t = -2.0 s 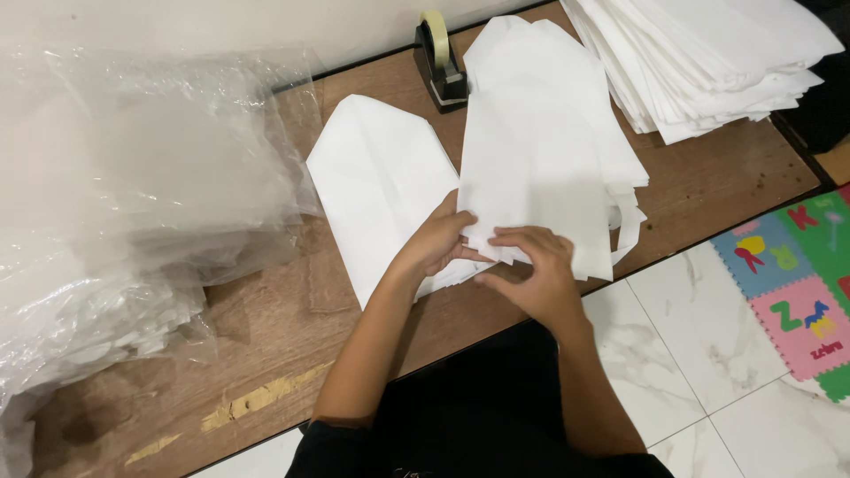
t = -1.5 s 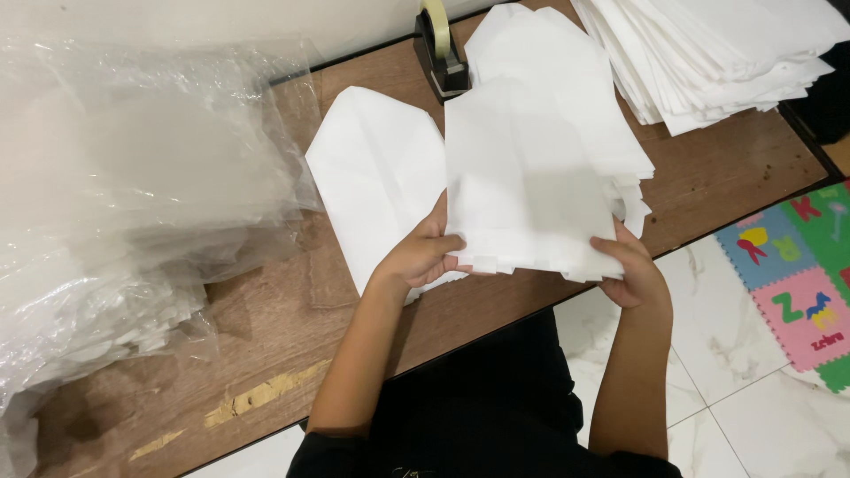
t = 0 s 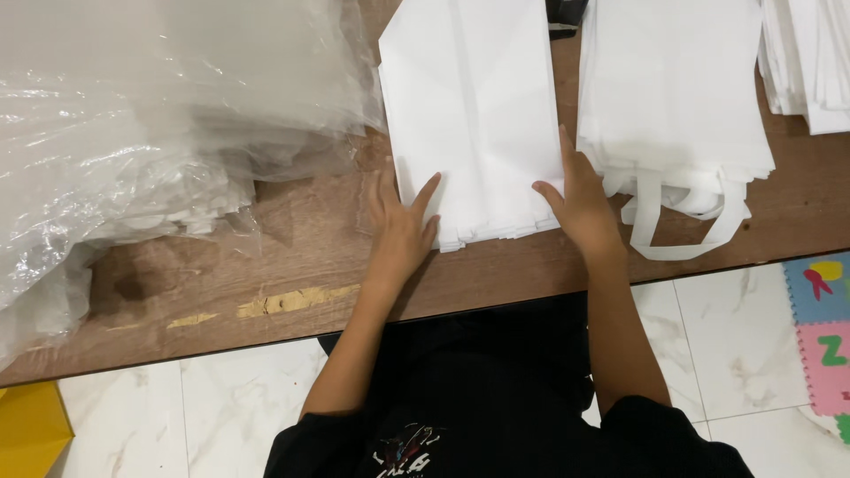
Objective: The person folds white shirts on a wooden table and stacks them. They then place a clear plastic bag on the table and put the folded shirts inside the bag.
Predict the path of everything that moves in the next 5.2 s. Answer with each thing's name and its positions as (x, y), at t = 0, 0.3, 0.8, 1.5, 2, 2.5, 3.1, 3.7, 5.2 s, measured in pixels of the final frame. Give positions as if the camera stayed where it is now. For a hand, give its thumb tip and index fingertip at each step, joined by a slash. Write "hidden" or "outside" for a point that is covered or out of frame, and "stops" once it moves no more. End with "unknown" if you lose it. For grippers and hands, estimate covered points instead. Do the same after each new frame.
white fabric tote bag: (675, 69) (675, 69) (675, 69) (675, 69) (675, 69) (675, 69) (693, 63) (705, 73) (608, 174)
left hand: (433, 219)/(437, 177) (444, 226)/(465, 213) (480, 249)/(461, 209) (474, 236)/(462, 199) (464, 224)/(455, 186) (464, 221)/(455, 178) (460, 221)/(455, 178) (459, 223)/(457, 177) (561, 243)/(534, 194)
right hand: (539, 182)/(565, 130) (537, 184)/(568, 140) (547, 175)/(570, 146) (496, 233)/(511, 181) (496, 215)/(518, 173) (501, 213)/(520, 171) (632, 191)/(656, 148) (724, 164)/(714, 164) (660, 225)/(658, 214)

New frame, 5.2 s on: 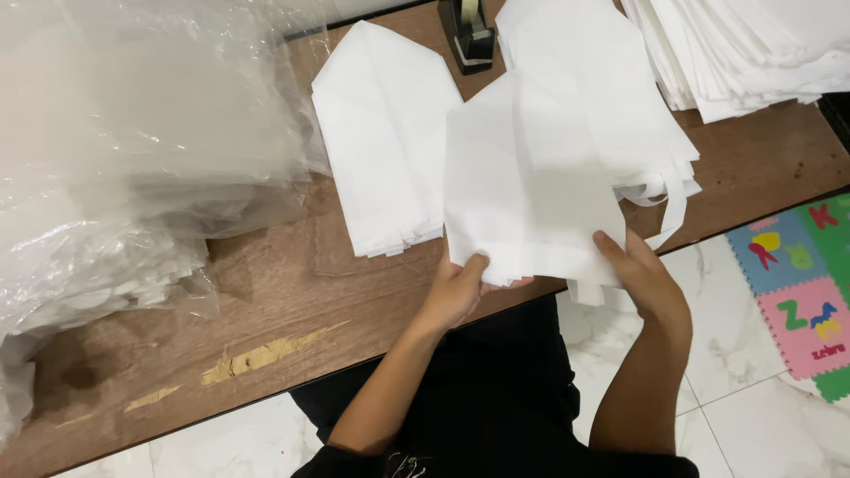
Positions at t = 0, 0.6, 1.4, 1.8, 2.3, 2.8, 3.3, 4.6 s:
white fabric tote bag: (531, 186) (498, 212) (448, 189) (407, 132) (389, 127) (391, 136) (389, 127) (389, 127)
left hand: (503, 255)/(474, 214) (410, 269)/(428, 222) (424, 271)/(392, 206) (367, 233)/(328, 171) (393, 229)/(377, 196) (404, 249)/(392, 205) (405, 251)/(400, 208) (428, 249)/(441, 230)
right hand: (589, 224)/(589, 215) (561, 241)/(597, 174) (503, 254)/(525, 180) (490, 170)/(504, 113) (464, 183)/(472, 125) (462, 194)/(449, 185) (453, 232)/(442, 195) (558, 180)/(560, 171)

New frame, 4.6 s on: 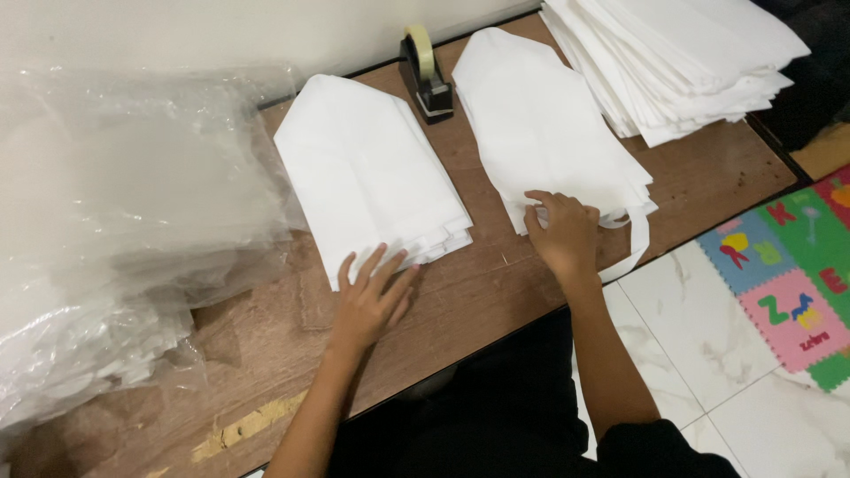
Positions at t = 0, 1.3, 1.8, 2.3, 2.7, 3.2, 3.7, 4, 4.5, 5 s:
white fabric tote bag: (542, 126) (577, 127) (598, 181) (571, 201) (564, 207) (479, 182) (354, 201) (364, 186) (366, 176) (362, 171)
left hand: (411, 288)/(421, 268) (518, 147)/(505, 122) (503, 196)/(478, 213) (517, 208)/(507, 210) (483, 264)/(474, 260) (404, 307)/(403, 284) (340, 297)/(322, 282) (347, 286)/(334, 274) (374, 292)/(359, 257) (351, 244)/(355, 241)
right hand: (526, 209)/(527, 200) (679, 218)/(608, 212) (591, 210)/(603, 195) (665, 259)/(613, 202) (688, 234)/(617, 186) (545, 201)/(531, 204) (432, 237)/(425, 203) (449, 225)/(441, 195) (466, 213)/(466, 184) (435, 232)/(424, 215)

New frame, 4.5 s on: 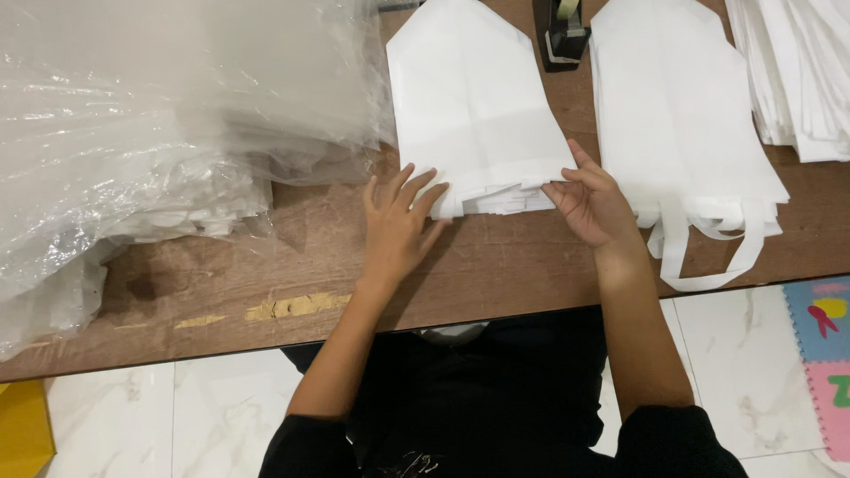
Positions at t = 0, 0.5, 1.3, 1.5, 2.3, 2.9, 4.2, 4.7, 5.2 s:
white fabric tote bag: (677, 101) (677, 101) (677, 101) (677, 101) (677, 101) (693, 130) (660, 168) (670, 192) (642, 194)
left hand: (449, 224)/(446, 184) (439, 171)/(444, 169) (455, 209)/(456, 190) (454, 210)/(456, 190) (453, 208)/(464, 186) (518, 242)/(532, 222) (618, 218)/(639, 212) (608, 246)/(590, 232) (604, 222)/(589, 215)
right hand: (565, 174)/(571, 145) (526, 184)/(523, 162) (521, 194)/(515, 179) (521, 200)/(510, 179) (625, 233)/(651, 197) (655, 212)/(658, 210) (795, 269)/(712, 190) (689, 283)/(711, 215) (734, 294)/(718, 222)

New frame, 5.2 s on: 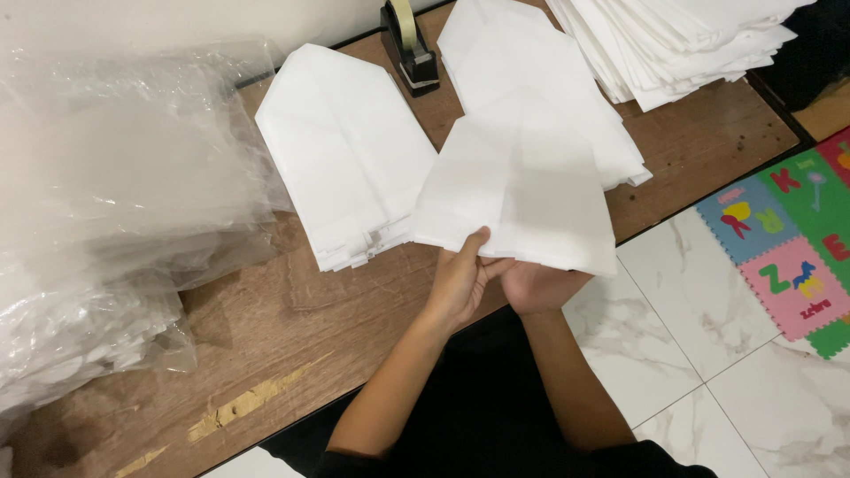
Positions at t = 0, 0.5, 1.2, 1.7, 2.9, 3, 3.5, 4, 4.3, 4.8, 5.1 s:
white fabric tote bag: (518, 186) (526, 213) (489, 167) (342, 171) (336, 144) (337, 146) (336, 146) (340, 148) (349, 144) stops
left hand: (488, 224)/(481, 218) (472, 277)/(464, 256) (424, 275)/(428, 255) (352, 262)/(345, 254) (335, 234)/(341, 219) (336, 232)/(341, 219) (370, 238)/(356, 214) (369, 252)/(358, 223) stops
right hand: (614, 251)/(582, 192) (645, 223)/(598, 177) (572, 177)/(543, 149) (435, 164)/(413, 160) (426, 182)/(448, 147) (419, 206)/(409, 175) (414, 204)/(403, 203) (412, 218)/(404, 214) (412, 222)/(403, 212) (486, 190)/(494, 153) (503, 224)/(525, 174)

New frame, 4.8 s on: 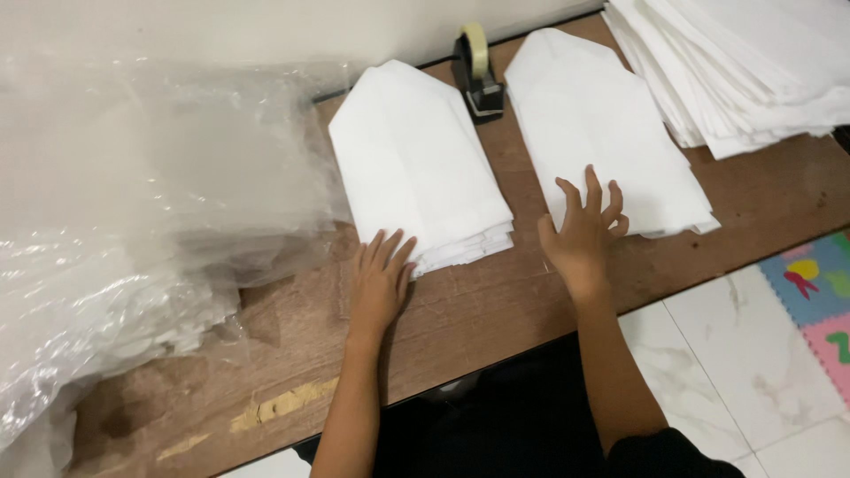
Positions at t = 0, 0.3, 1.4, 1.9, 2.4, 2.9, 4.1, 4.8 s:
white fabric tote bag: (600, 135) (600, 135) (600, 135) (604, 143) (609, 144) (613, 136) (632, 136) (611, 153)
left hand: (414, 265)/(417, 240) (415, 267)/(417, 241) (474, 282)/(486, 263) (534, 265)/(565, 231) (543, 229)/(555, 218) (543, 197)/(548, 191) (557, 296)/(607, 174) (550, 205)/(543, 206)
right hand: (546, 222)/(558, 186) (558, 258)/(585, 209) (550, 253)/(573, 223) (561, 245)/(579, 226) (566, 243)/(608, 235) (613, 253)/(657, 253) (751, 127)/(752, 120) (755, 206)/(732, 206)

